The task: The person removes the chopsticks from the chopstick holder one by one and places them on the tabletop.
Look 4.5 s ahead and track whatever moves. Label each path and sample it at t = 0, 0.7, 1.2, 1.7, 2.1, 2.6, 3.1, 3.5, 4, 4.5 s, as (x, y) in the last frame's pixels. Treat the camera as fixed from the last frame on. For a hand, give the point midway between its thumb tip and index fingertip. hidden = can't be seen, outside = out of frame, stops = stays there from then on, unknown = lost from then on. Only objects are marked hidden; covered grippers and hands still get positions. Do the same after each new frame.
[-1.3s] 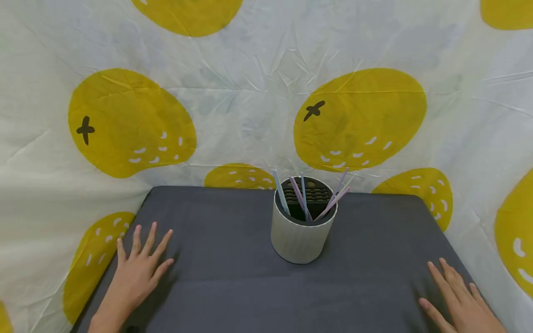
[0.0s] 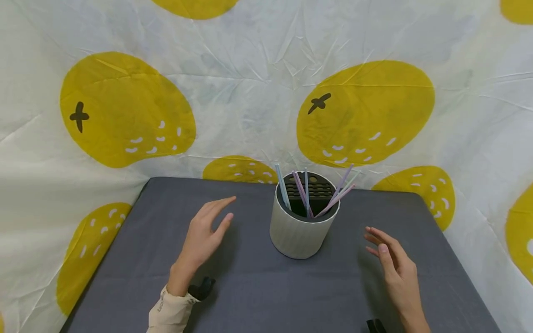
light blue chopstick: (283, 189) (283, 189) (283, 189) (287, 190) (287, 193) (277, 195) (244, 195) (226, 192) (230, 209) (220, 230)
left hand: (239, 208) (275, 190) (292, 191) (300, 201) (297, 205) (290, 199) (257, 193) (237, 188) (236, 195) (228, 212)
right hand: (382, 237) (347, 205) (341, 199) stops

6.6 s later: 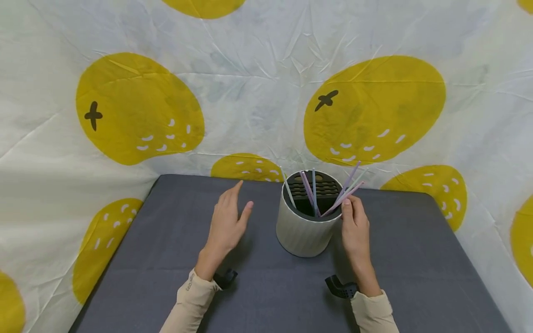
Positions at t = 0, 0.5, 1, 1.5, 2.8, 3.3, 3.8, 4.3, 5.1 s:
pale green chopstick: (288, 188) (288, 188) (300, 193) (300, 193) (247, 199) (253, 219) (259, 234) (260, 238) (262, 240)
left hand: (252, 192) (289, 184) (309, 194) (309, 195) (257, 193) (259, 202) (266, 218) stops

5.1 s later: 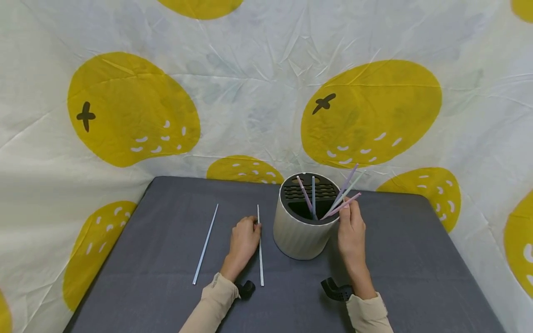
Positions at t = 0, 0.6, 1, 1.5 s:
left hand: (264, 223) (264, 198) (282, 192) (297, 191)

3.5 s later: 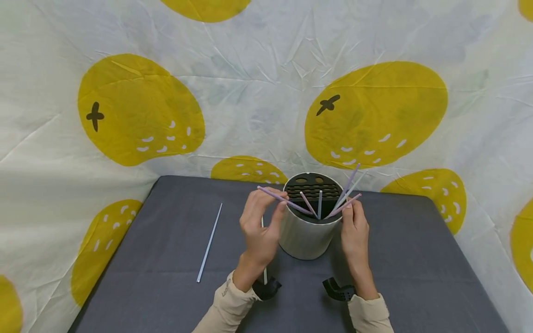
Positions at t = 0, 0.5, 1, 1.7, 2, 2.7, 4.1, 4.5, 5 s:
purple chopstick: (285, 201) (251, 201) (255, 211) (248, 241) (247, 245) (248, 247) (255, 226) stops
left hand: (292, 199) (258, 197) (264, 200) (255, 224) (255, 229) (256, 230) (285, 199) (302, 196) (320, 204)

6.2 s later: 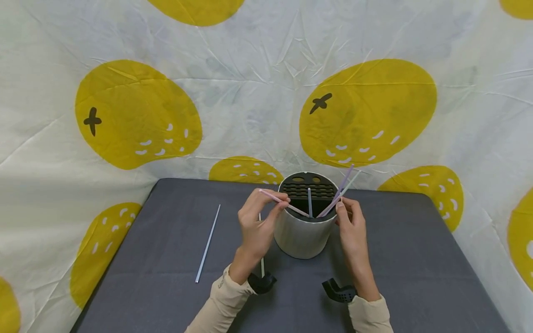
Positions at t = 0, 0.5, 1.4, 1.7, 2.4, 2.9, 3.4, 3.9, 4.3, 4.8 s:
pink chopstick: (285, 203) (240, 209) (226, 220) (227, 227) (235, 246) (234, 246) (224, 246) stops
left hand: (294, 201) (241, 207) (231, 197) (235, 202) (251, 221) (251, 222) (247, 220) (264, 203) (279, 192) (299, 193)

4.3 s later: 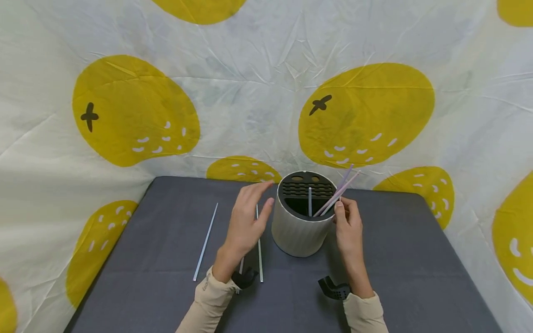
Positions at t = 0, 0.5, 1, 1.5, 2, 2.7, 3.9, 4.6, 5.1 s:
light blue chopstick: (310, 202) (310, 202) (310, 202) (314, 202) (314, 202) (297, 202) (237, 194) (235, 207) (234, 222)
left hand: (279, 191) (299, 192) (312, 204) (318, 215) (320, 217) (308, 208) (242, 192) (238, 200) (239, 210)

